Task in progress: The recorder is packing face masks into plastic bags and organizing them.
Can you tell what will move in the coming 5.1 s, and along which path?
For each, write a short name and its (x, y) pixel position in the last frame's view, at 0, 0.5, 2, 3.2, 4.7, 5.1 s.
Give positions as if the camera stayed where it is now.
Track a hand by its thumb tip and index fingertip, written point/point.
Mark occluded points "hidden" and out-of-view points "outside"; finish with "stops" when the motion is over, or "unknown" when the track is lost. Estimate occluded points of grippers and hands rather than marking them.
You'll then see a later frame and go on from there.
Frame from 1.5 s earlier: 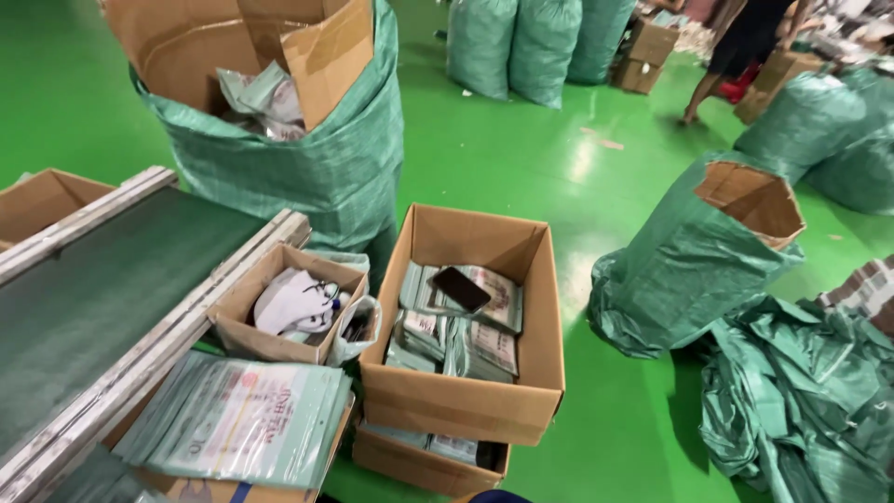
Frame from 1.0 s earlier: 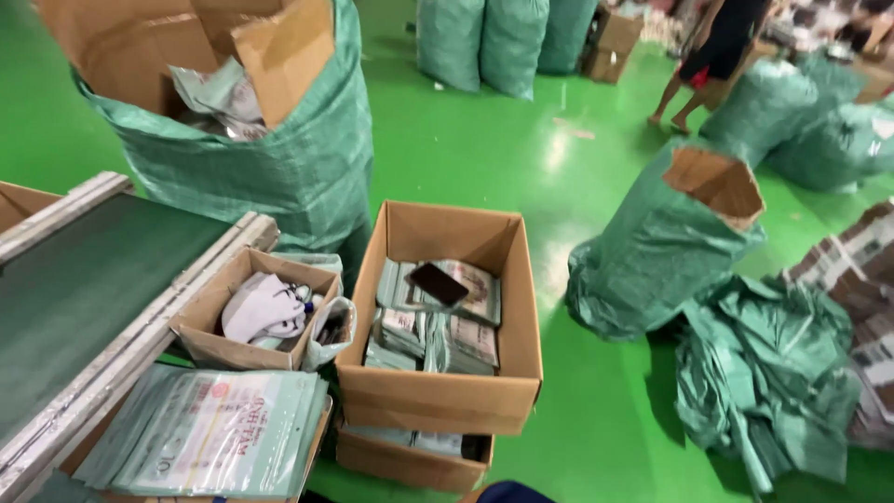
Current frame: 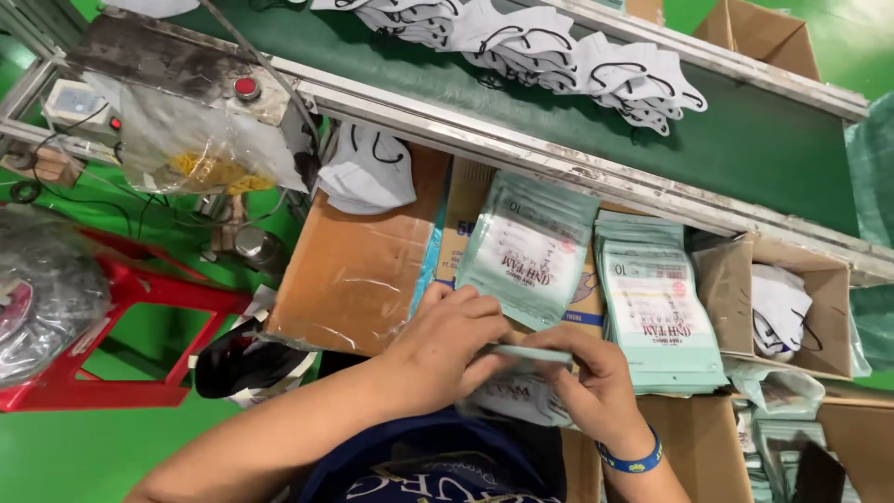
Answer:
first stack of white face masks: (520, 398) (538, 385) hidden hidden hidden hidden
second stack of white face masks: (640, 81) (640, 81) (674, 87) (392, 295) (396, 357) (489, 391)
first teal printed plastic bag: (520, 384) (545, 375) hidden hidden hidden hidden
left hand: (506, 366)/(500, 354) (505, 356)/(503, 343) (642, 102)/(644, 97) (386, 333)/(362, 237) (390, 361)/(410, 335) (477, 385)/(493, 345)
right hand: (542, 360)/(532, 349) (593, 350)/(583, 337) (680, 238)/(709, 207) (416, 320)/(410, 278) (505, 324)/(505, 308) (528, 314)/(530, 298)

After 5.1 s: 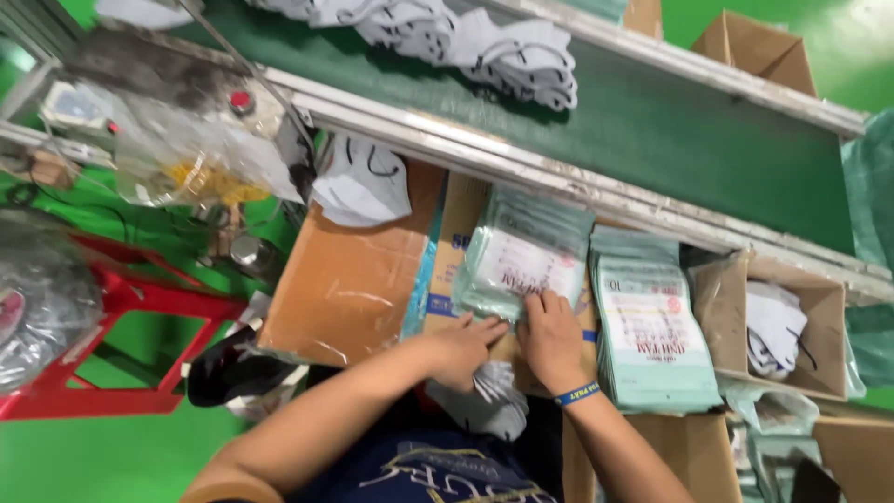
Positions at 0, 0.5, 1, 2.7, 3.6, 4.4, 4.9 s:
second stack of white face masks: (482, 398) (475, 339) (527, 298) outside hidden hidden hidden
third stack of white face masks: (520, 59) (520, 59) (520, 59) (520, 59) (594, 238) (413, 301) (379, 316)
second teal printed plastic bag: (520, 263) (539, 334) (551, 301) outside hidden hidden hidden
left hand: (470, 391)/(487, 352) (449, 336)/(463, 319) (487, 324)/(499, 316) (569, 142)/(574, 116) (603, 224)/(573, 202) (381, 315)/(387, 284) (371, 339)/(370, 269)
right hand: (521, 321)/(524, 305) (532, 318)/(518, 304) (494, 348)/(500, 307) outside (595, 270)/(611, 237) (472, 294)/(460, 288) (390, 333)/(393, 282)

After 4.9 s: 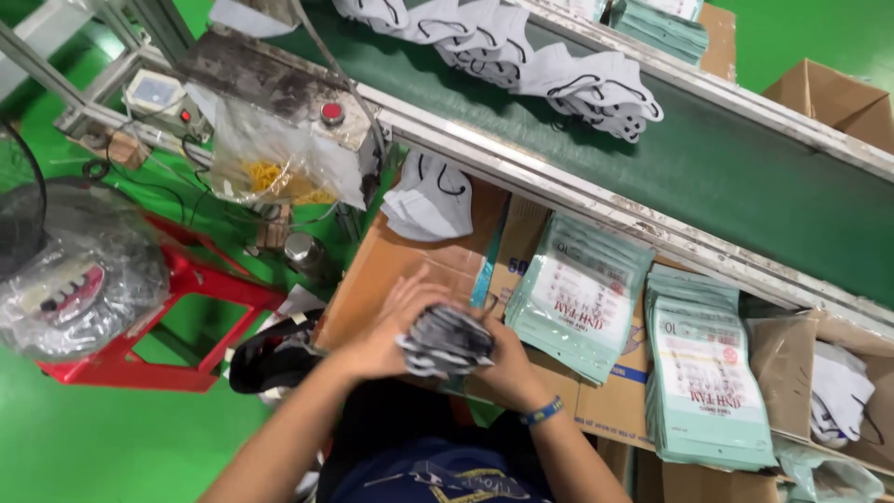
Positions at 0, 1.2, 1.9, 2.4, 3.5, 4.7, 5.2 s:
third stack of white face masks: (447, 340) (471, 352) (548, 381) (566, 338) (587, 448) (583, 414) hidden
fourth stack of white face masks: (594, 91) (594, 91) (594, 91) (594, 91) (594, 91) (594, 91) (685, 145)
third teal printed plastic bag: (580, 296) (593, 293) (611, 383) (599, 345) (610, 438) (620, 411) hidden
left hand: (438, 361)/(446, 295) (465, 384)/(484, 358) (521, 379)/(542, 362) (539, 332)/(543, 316) (569, 414)/(564, 392) (571, 364)/(555, 348) (645, 166)/(693, 139)
right hand: (454, 357)/(462, 307) (579, 359)/(577, 343) (587, 346)/(576, 334) (540, 361)/(555, 322) (599, 420)/(590, 407) (636, 386)/(624, 367) outside

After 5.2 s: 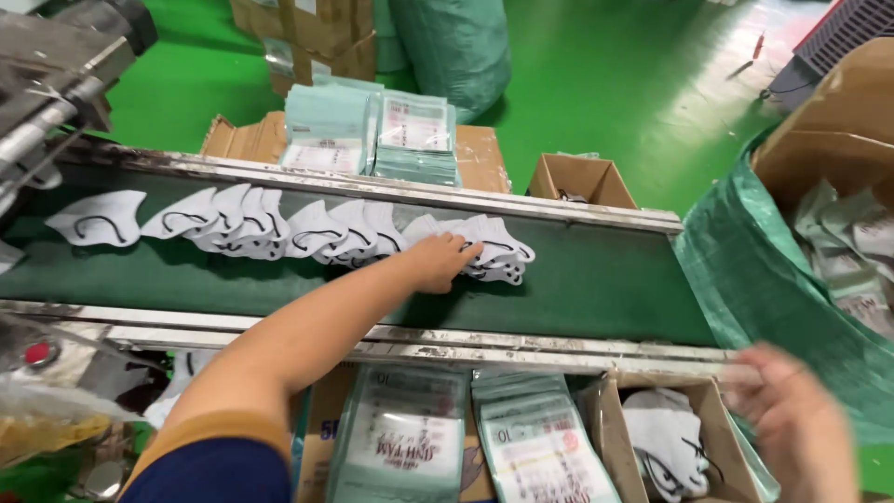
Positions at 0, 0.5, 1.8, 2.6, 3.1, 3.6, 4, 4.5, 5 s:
fourth stack of white face masks: (478, 249) (523, 300) outside outside outside outside outside outside outside
fourth teal printed plastic bag: (402, 436) (402, 436) (402, 436) (402, 436) (402, 436) (402, 436) (387, 446) outside outside
left hand: (451, 276)/(479, 243) (514, 346)/(503, 314) outside outside/(248, 502) outside outside outside outside outside
right hand: (776, 368)/(752, 362) (472, 381)/(505, 333) outside/(294, 487) outside outside/(432, 489) (435, 493)/(431, 467) (432, 474)/(421, 457) outside/(408, 496) outside

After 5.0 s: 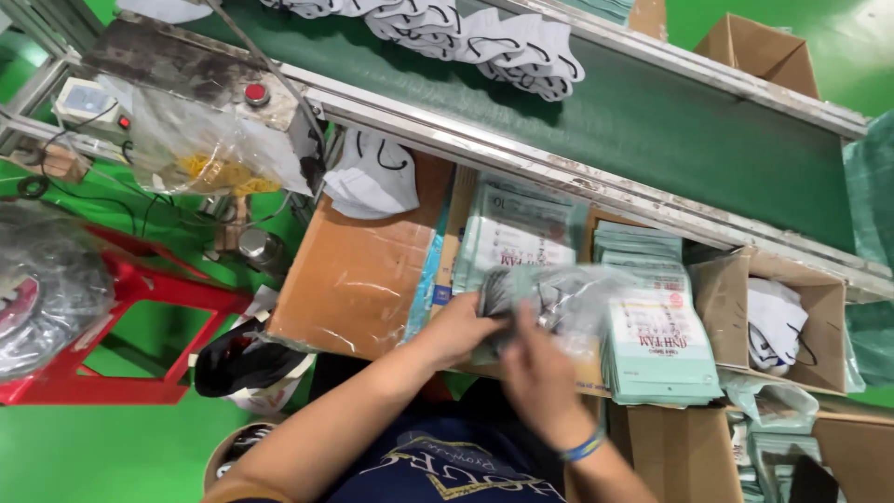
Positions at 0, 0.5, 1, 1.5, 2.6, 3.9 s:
fourth stack of white face masks: (542, 300) (525, 417) (533, 399) (545, 382) outside hidden
fifth stack of white face masks: (520, 53) (520, 53) (520, 53) (520, 53) (611, 114) (404, 305)
fourth teal printed plastic bag: (566, 307) (526, 408) (538, 384) (549, 372) outside hidden
left hand: (514, 321)/(522, 309) (530, 434)/(534, 414) (520, 371)/(516, 357) (520, 361)/(519, 345) (596, 120)/(615, 106) (390, 333)/(395, 246)
right hand: (517, 344)/(523, 301) (535, 402)/(535, 359) (555, 375)/(553, 367) (577, 369)/(571, 359) (805, 265)/(806, 250) (416, 326)/(422, 282)

